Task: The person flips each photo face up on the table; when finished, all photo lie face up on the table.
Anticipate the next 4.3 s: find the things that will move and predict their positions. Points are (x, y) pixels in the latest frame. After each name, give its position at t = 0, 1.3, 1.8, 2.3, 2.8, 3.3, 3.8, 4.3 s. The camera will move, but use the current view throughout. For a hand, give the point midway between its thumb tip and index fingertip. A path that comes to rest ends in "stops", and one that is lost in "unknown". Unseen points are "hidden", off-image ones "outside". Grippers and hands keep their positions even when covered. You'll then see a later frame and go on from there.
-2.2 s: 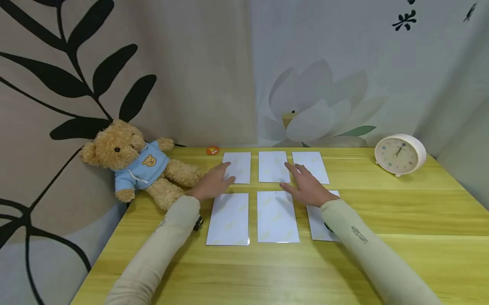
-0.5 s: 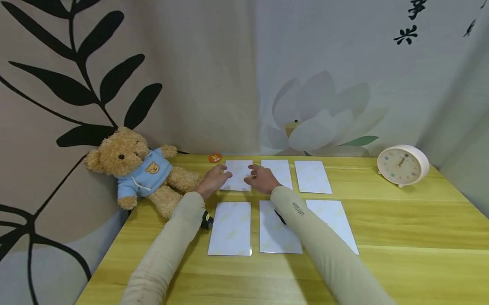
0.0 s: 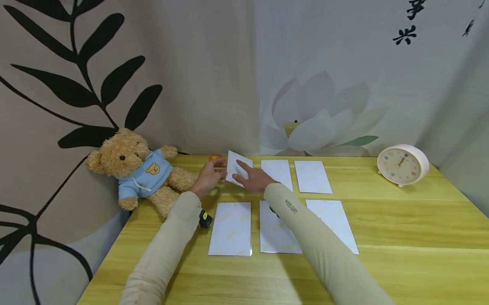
left hand: (222, 165) (235, 155) (233, 160) (225, 162) (225, 166) (225, 168) (227, 168) (240, 166)
right hand: (230, 168) (237, 156) (245, 154) (250, 158) (250, 165) (246, 171) (247, 170) (257, 168)

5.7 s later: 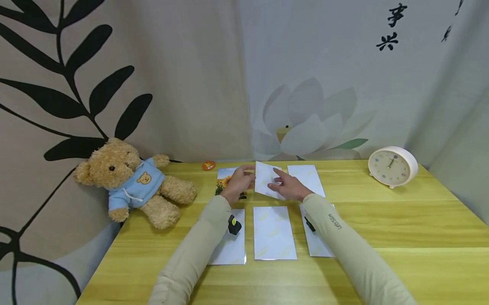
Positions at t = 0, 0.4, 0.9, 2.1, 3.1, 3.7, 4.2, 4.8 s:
potted succulent photo: (269, 180) (270, 177) (271, 177) (267, 165) (269, 175) (268, 179) stops
left hand: (251, 171) (254, 169) (260, 168) (259, 165) (252, 171) (253, 173) (257, 179) (257, 180)
right hand: (266, 176) (259, 171) (260, 169) (276, 160) (279, 168) (275, 174) stops

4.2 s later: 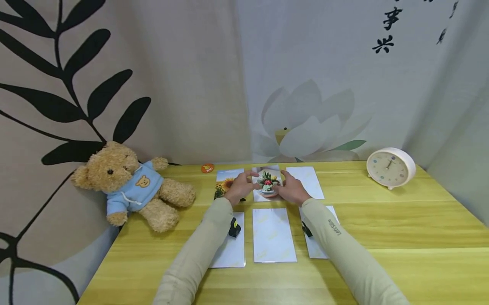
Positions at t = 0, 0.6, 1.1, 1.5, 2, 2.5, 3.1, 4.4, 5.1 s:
green leaves photo: (306, 181) (306, 181) (306, 181) (306, 181) (306, 181) (306, 183) (302, 180) (300, 171) (303, 172)
left hand: (256, 181) (256, 182) (260, 177) (276, 175) (289, 177) (292, 176) (282, 170) (299, 162) (287, 171)
right hand: (273, 178) (275, 177) (277, 175) (293, 172) (308, 174) (309, 178) (294, 172) (301, 159) (314, 165)

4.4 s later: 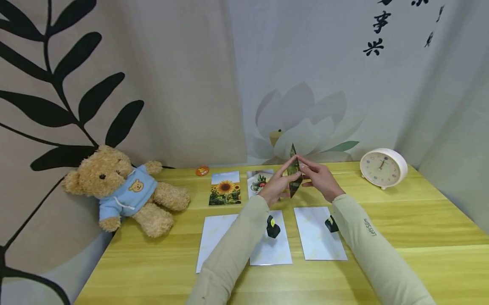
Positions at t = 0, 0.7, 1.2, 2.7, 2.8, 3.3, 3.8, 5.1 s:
green leaves photo: (294, 172) (297, 173) (301, 181) stops
left hand: (293, 163) (282, 172) (283, 176) (231, 203) (225, 208) (203, 237) (200, 238) (213, 216)
right hand: (295, 160) (308, 166) (310, 173) (286, 189) (281, 193) (242, 224) (223, 245) (214, 227)

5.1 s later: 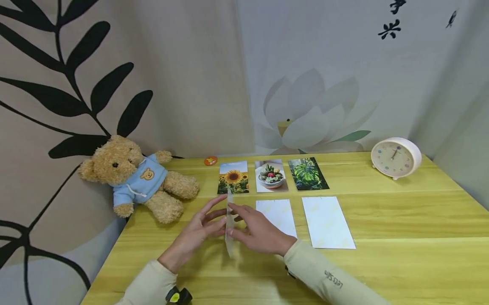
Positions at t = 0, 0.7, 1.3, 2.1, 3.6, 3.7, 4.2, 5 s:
left hand: (222, 205) (226, 209) (218, 212) (215, 212) (238, 212) (244, 213) (255, 211) (250, 204)
right hand: (223, 216) (232, 203) (241, 203) (236, 218) (248, 217) (252, 216) (275, 220) (262, 218)

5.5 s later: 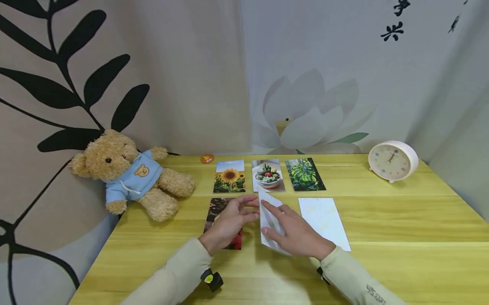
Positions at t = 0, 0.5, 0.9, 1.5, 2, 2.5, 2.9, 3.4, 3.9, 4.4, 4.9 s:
fruit tart photo: (272, 221) (274, 221) (270, 215) (266, 203) (269, 202) (270, 203) (270, 210) (269, 223) stops
left hand: (254, 203) (259, 201) (264, 192) (264, 192) (256, 196) (250, 196) (250, 202) (251, 209) (251, 210) (252, 206) (279, 210)
right hand: (257, 214) (260, 212) (265, 202) (268, 196) (282, 190) (285, 193) (287, 197) (283, 208) (282, 211) (283, 210) (296, 215)

